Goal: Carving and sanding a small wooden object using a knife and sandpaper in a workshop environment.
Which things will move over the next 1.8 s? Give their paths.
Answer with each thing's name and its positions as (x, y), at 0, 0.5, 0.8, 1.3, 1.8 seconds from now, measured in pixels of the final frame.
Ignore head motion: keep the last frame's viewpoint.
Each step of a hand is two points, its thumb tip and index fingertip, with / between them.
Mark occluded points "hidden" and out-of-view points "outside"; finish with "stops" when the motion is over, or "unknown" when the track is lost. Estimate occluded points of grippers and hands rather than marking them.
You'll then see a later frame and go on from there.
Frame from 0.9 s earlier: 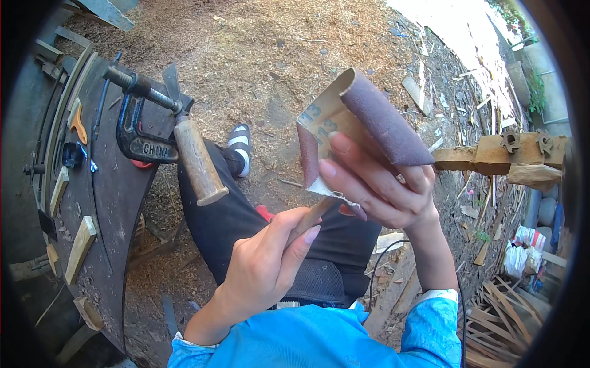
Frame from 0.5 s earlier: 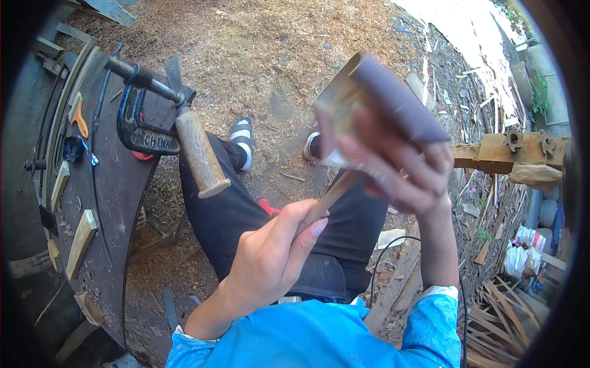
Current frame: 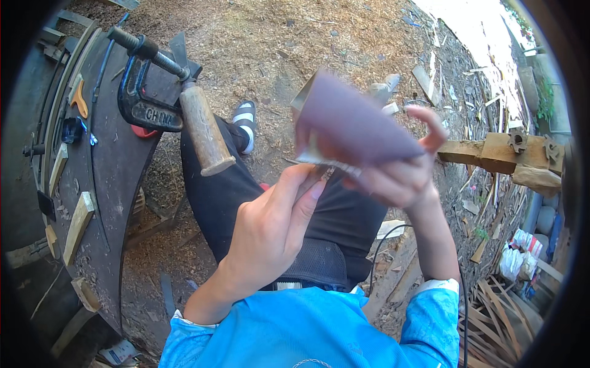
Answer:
curled maroon sandpaper sheet: (350, 124) (389, 84) (365, 84) (367, 104) (399, 81)
slender carved wooden piece: (321, 171) (348, 145) (342, 158) (342, 161) (355, 147)
left hand: (322, 188)/(320, 170) (327, 184)/(324, 170) (333, 182)/(330, 167) (335, 189)/(333, 177) (330, 186)/(334, 184)
right hand: (363, 157)/(357, 126) (366, 138)/(361, 111) (358, 152)/(349, 123) (379, 136)/(371, 109) (362, 143)/(348, 119)

